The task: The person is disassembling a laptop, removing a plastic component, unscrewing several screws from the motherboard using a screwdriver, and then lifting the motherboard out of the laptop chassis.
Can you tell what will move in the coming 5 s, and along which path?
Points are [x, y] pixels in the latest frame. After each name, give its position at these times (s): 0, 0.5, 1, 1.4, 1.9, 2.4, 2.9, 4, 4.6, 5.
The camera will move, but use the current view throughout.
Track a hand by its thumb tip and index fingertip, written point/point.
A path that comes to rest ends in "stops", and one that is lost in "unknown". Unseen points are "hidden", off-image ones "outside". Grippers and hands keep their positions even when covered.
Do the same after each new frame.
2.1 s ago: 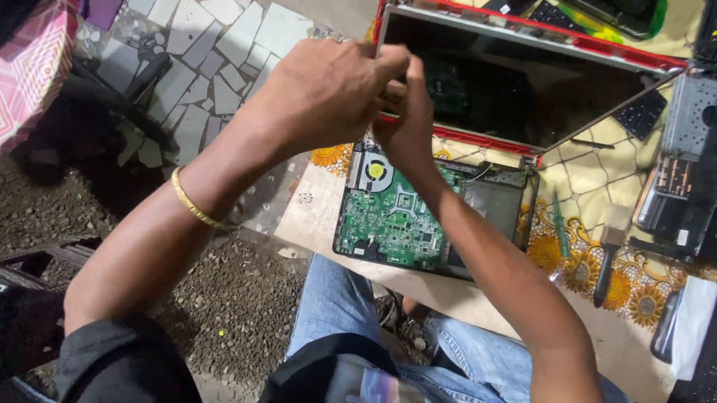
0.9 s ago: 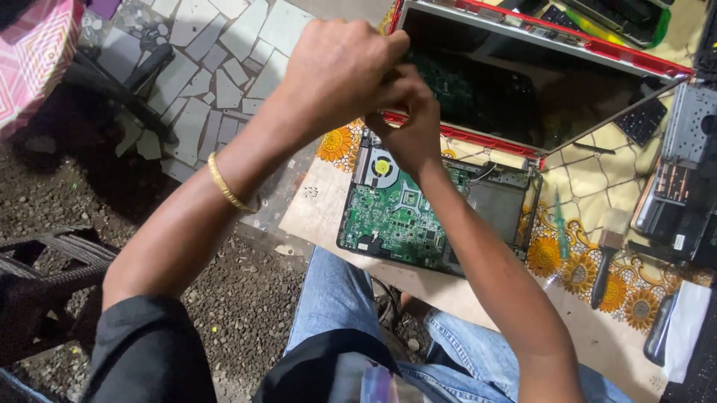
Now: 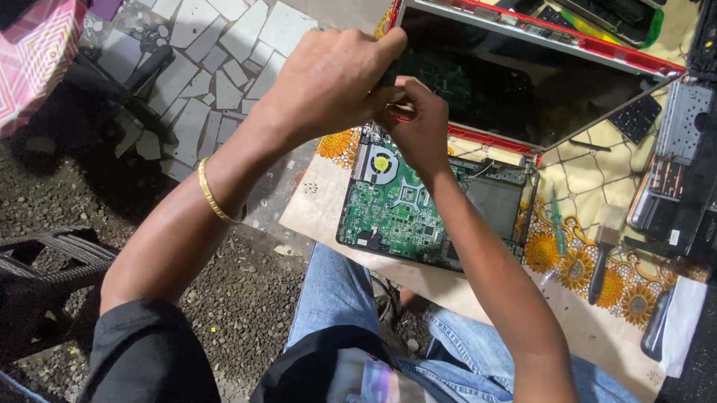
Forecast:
blue-handled screwdriver: [389, 81] [386, 85] [390, 93] [383, 75] [347, 63] [290, 74] [253, 83] [269, 133] [310, 135] [409, 82]
left hand: [393, 88]/[377, 60] [389, 87]/[379, 62] [395, 90]/[382, 66] [377, 75]/[374, 37] [355, 72]/[336, 44] [287, 45]/[255, 31] [179, 64]/[187, 75] [221, 145]/[240, 155] [295, 124]/[293, 109] [426, 96]/[417, 65]
right hand: [371, 112]/[375, 92] [368, 118]/[370, 103] [371, 121]/[372, 116] [368, 132]/[373, 104] [358, 143]/[359, 137] [318, 186]/[323, 183] [364, 140]/[369, 135] [376, 129]/[371, 128] [412, 148]/[414, 135] [410, 151]/[422, 131]

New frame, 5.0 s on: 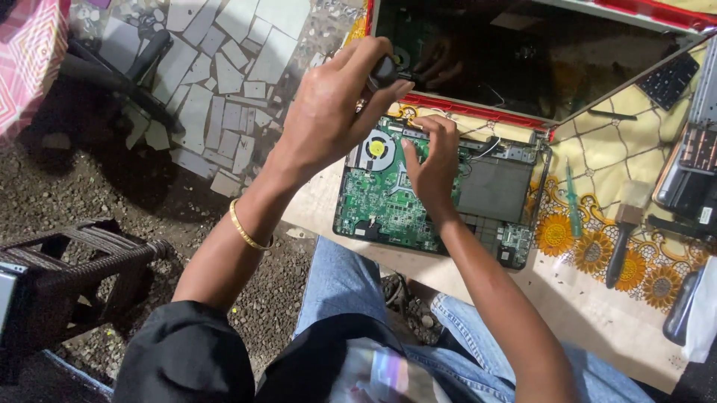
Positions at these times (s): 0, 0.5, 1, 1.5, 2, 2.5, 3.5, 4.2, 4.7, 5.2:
blue-handled screwdriver: [383, 72] [395, 81] [419, 109] [442, 117] [438, 77] [417, 88] [429, 86] [414, 96] [419, 91] [411, 104]
left hand: [403, 85]/[390, 52] [418, 92]/[407, 66] [438, 116]/[420, 107] [458, 108]/[447, 90] [450, 79]/[413, 68] [432, 89]/[414, 69] [443, 85]/[410, 66] [417, 107]/[402, 78] [446, 107]/[406, 73] [423, 102]/[454, 89]
right hand: [405, 140]/[415, 119] [405, 141]/[416, 121] [407, 144]/[417, 125] [422, 132]/[432, 115] [406, 113]/[447, 70] [387, 111]/[423, 61] [395, 102]/[424, 66] [385, 117]/[411, 88] [398, 124]/[440, 65] [398, 122]/[453, 51]

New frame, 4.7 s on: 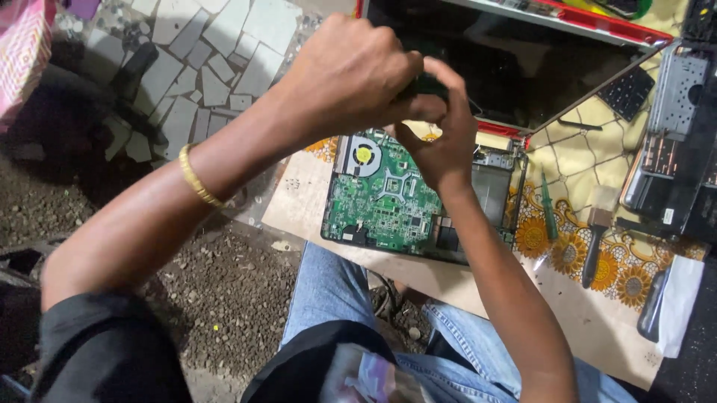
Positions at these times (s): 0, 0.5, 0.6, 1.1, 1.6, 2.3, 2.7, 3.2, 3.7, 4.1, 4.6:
blue-handled screwdriver: [408, 92] [401, 104] [392, 113] [400, 104] [403, 106] [400, 98] [397, 104] [402, 108] [408, 108] stops
left hand: [434, 107]/[396, 75] [412, 103]/[441, 90] [429, 98]/[410, 87] [411, 108]/[412, 74] [419, 116]/[401, 72] [425, 100]/[394, 74] [423, 106]/[392, 78] [423, 110]/[398, 81] [411, 120]/[405, 87] [429, 103]/[402, 77] [427, 106]/[401, 80]
right hand: [388, 125]/[427, 67] [388, 122]/[440, 53] [383, 130]/[435, 52] [388, 129]/[423, 63] [382, 133]/[415, 69] [389, 128]/[392, 102] [387, 135]/[391, 103] [391, 138]/[392, 104] [390, 137]/[389, 114] [393, 131]/[393, 119] [395, 133]/[393, 122]

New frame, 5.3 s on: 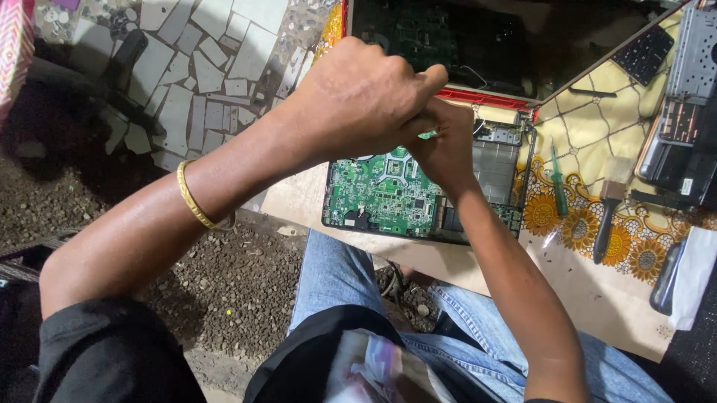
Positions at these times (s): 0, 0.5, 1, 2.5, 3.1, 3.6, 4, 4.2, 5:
blue-handled screwdriver: [403, 89] [399, 88] [409, 74] [380, 76] [356, 77] [293, 159] [278, 157] [280, 157] [290, 156]
left hand: [436, 115]/[406, 89] [406, 96]/[408, 63] [427, 86]/[397, 39] [392, 68]/[363, 49] [370, 54]/[341, 23] [257, 146]/[251, 154] [243, 181]/[258, 186] [246, 181]/[256, 183] [256, 180]/[266, 171]
right hand: [397, 128]/[396, 122] [383, 108]/[411, 55] [386, 124]/[396, 97] [384, 146]/[384, 130] [435, 166]/[437, 163] [541, 274]/[553, 278] [457, 186]/[462, 169] [441, 169]/[454, 166] [450, 147]/[460, 154]

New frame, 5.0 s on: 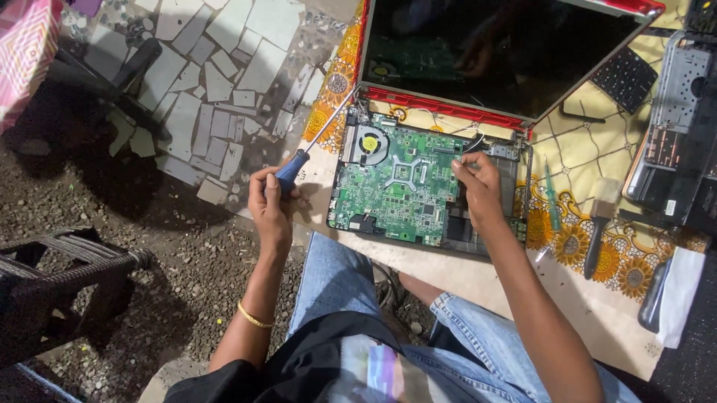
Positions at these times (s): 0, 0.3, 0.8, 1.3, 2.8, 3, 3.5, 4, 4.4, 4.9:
blue-handled screwdriver: [303, 156] [303, 157] [337, 172] [277, 214] [303, 194] stops
green laptop motherboard: [400, 182] [401, 184] [400, 183] [401, 184] [398, 185] [400, 187] [417, 189] [490, 202] [520, 211] [478, 204]
left hand: [268, 176]/[277, 169] [272, 180]/[281, 171] [316, 197]/[309, 185] [297, 229]/[307, 216] [330, 230]/[327, 217] [331, 231]/[328, 219] [330, 233]/[327, 222] [329, 232]/[328, 222] [329, 233]/[324, 220] [326, 233]/[322, 221]
right hand: [454, 158]/[462, 165] [455, 157]/[459, 164] [463, 158]/[459, 165] [468, 158]/[461, 161] [465, 139]/[465, 146] [466, 150]/[464, 156] [480, 155]/[477, 160] [525, 160]/[518, 165] [583, 180]/[587, 167] [496, 214]/[499, 207]

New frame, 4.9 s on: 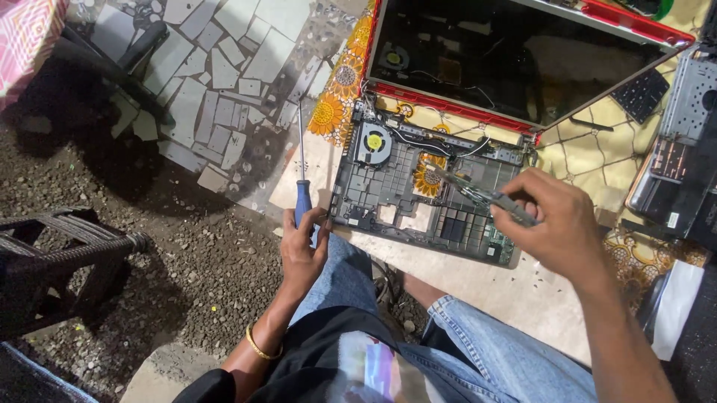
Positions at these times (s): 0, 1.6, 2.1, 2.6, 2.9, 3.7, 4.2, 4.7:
green laptop motherboard: [484, 196] hidden hidden [681, 167] [679, 153] outside [711, 161] [703, 145]

